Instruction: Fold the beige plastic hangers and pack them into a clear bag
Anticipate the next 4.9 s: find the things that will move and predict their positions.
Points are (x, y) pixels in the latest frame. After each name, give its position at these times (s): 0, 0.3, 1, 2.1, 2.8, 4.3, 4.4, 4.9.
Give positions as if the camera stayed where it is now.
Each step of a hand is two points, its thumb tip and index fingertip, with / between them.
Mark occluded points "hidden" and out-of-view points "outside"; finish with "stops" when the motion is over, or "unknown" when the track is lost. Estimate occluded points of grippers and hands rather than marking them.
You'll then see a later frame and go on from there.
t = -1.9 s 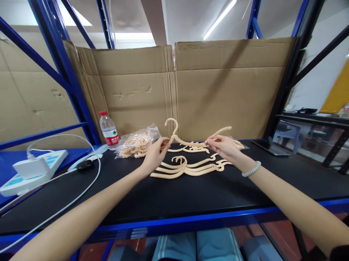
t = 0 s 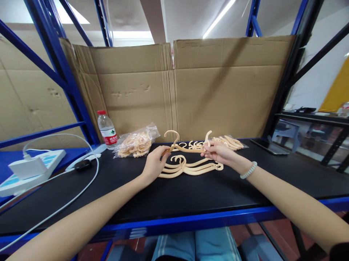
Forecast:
beige plastic hanger: (175, 146) (175, 144) (170, 140) (183, 173) stops
beige plastic hanger: (182, 149) (182, 149) (182, 149) (182, 149) (182, 149) (181, 146) (180, 143) (177, 136)
beige hanger end piece: (208, 138) (211, 136) (217, 136) (227, 168) (225, 165) stops
left hand: (169, 153)/(171, 151) (169, 153)/(172, 151) (166, 149)/(166, 146) (171, 179)/(170, 178) (172, 174)/(172, 170) (173, 148)/(173, 148) (173, 146)/(173, 146) (170, 145)/(169, 144)
right hand: (202, 148)/(206, 146) (202, 147)/(207, 145) (210, 136)/(207, 138) (228, 170)/(227, 167) (222, 162)/(224, 160) (204, 138)/(204, 138) (206, 135)/(206, 135) (210, 138)/(211, 136)

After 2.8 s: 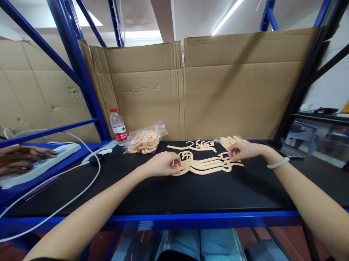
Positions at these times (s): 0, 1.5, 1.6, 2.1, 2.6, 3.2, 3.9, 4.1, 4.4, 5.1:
beige plastic hanger: (189, 148) (189, 144) (188, 141) (185, 134) (186, 137) (185, 138) (184, 140) (184, 140) (185, 141) (187, 142)
beige hanger end piece: hidden (207, 134) (208, 130) (213, 130) (213, 132) (222, 132) (221, 133) (222, 137) (220, 140) (220, 140)
left hand: (180, 171)/(179, 167) (180, 146)/(180, 146) (180, 144)/(180, 144) (178, 142)/(177, 142) (178, 147)/(178, 147) (177, 149)/(177, 148) (177, 150)/(176, 149) (177, 151)/(177, 148) (178, 151)/(177, 148) (178, 152)/(179, 150)
right hand: (231, 162)/(232, 160) (212, 137)/(212, 137) (214, 134)/(213, 134) (218, 137)/(219, 135) (218, 136)/(219, 137) (217, 139)/(220, 144) (214, 145)/(214, 144) (214, 146)/(216, 145) (213, 147)/(218, 148) (215, 153)/(218, 149)

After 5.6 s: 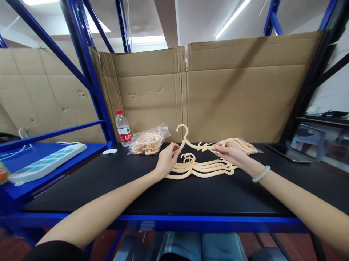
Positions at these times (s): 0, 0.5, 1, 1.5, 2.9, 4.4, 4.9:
beige plastic hanger: (193, 172) (193, 172) (193, 172) (191, 164) (192, 165) hidden hidden
beige plastic hanger: (185, 141) (185, 142) (192, 176) (191, 168) (191, 169) (194, 166) (197, 158)
beige hanger end piece: (227, 141) (228, 147) (244, 172) (237, 164) (238, 170) (246, 172) (246, 163)
beige hanger end piece: hidden hidden hidden hidden (216, 146) (171, 144) (168, 140)
left hand: (179, 151)/(179, 149) (176, 152)/(175, 152) (177, 181)/(177, 181) (179, 171)/(177, 170) (191, 172)/(188, 158) (183, 145)/(179, 148) (181, 146)/(177, 146)
right hand: (214, 146)/(217, 146) (231, 154)/(230, 152) (244, 175)/(241, 172) (235, 169)/(235, 166) (216, 149)/(220, 153) (194, 163)/(201, 167) (199, 158)/(202, 160)

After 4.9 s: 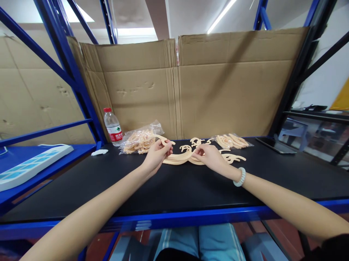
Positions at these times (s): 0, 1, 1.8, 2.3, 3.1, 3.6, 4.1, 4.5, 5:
beige plastic hanger: (191, 155) (204, 137) (201, 139) (201, 140) (197, 149) (198, 166) (195, 167) stops
beige hanger end piece: (238, 157) hidden hidden (238, 152) hidden hidden hidden (242, 168) (242, 168)
beige hanger end piece: (161, 138) (161, 131) (160, 134) (154, 136) (149, 167) (150, 167) (145, 171) (146, 174) (146, 178)
beige hanger end piece: hidden hidden hidden hidden hidden hidden hidden (207, 142) (198, 131)
left hand: (174, 143)/(170, 144) (173, 143)/(170, 143) (173, 150)/(168, 148) (174, 147)/(168, 146) (184, 165)/(185, 157) (180, 175)/(183, 175) (176, 175)/(178, 177) (181, 171)/(180, 168) (181, 151)/(179, 149)
right hand: (193, 155)/(196, 157) (205, 135)/(204, 137) (205, 138)/(202, 138) (203, 138)/(201, 138) (195, 149)/(198, 144) (200, 162)/(202, 158) (195, 163)/(201, 162) (210, 140)/(206, 141) (203, 130)/(203, 131)

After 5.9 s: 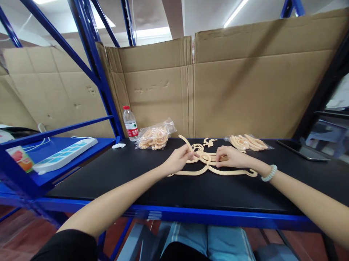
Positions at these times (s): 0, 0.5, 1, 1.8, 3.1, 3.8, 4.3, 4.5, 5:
beige plastic hanger: (206, 162) (201, 141) (213, 134) (219, 134) (218, 136) (214, 135) (217, 130) (210, 140) (206, 164)
beige hanger end piece: hidden hidden hidden hidden hidden (260, 153) (265, 156) (265, 155) (269, 163)
beige hanger end piece: (185, 141) (200, 169) (172, 139) (175, 131) (176, 133) (167, 140) (170, 137) (181, 139) hidden
left hand: (196, 153)/(195, 156) (202, 170)/(207, 171) (187, 149)/(183, 145) (184, 141)/(182, 142) (186, 145)/(182, 145) (181, 144)/(178, 142) (199, 161)/(193, 158) (195, 159)/(195, 152) (182, 177)/(183, 177)
right hand: (216, 166)/(218, 165) (217, 147)/(218, 147) (225, 145)/(220, 143) (224, 140)/(225, 144) (225, 142)/(222, 144) (222, 144)/(219, 144) (224, 139)/(223, 142) (219, 145)/(220, 150) (221, 175)/(220, 175)

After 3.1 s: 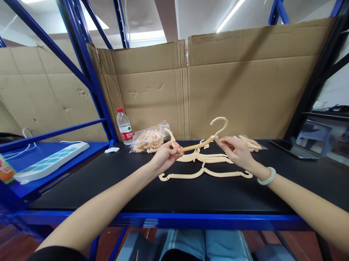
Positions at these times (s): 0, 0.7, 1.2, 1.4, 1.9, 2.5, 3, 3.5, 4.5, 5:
beige plastic hanger: (213, 138) (209, 137) (211, 132) (205, 142) (202, 167) (204, 166) stops
beige hanger end piece: hidden (253, 154) (259, 157) (258, 156) (262, 164) hidden hidden hidden hidden hidden
beige hanger end piece: (171, 136) (162, 143) (165, 140) (176, 142) hidden hidden hidden hidden hidden (157, 166)
beige hanger end piece: hidden hidden hidden hidden (209, 142) (209, 142) (209, 142) (209, 142) (208, 141) (181, 147)
left hand: (181, 148)/(177, 148) (176, 147)/(173, 145) (194, 163)/(189, 161) (191, 162)/(190, 155) (178, 180)/(179, 181) (181, 179)/(187, 172) (182, 174)/(184, 172) (183, 174)/(185, 167) (181, 151)/(180, 152) (196, 156)/(194, 156)
right hand: (220, 144)/(217, 145) (217, 146)/(214, 146) (219, 141)/(218, 144) (214, 147)/(215, 152) (217, 177)/(216, 177) (221, 181)/(217, 171) (217, 172)/(216, 167) (216, 163)/(217, 163) (207, 138)/(206, 140) (197, 155)/(196, 153)

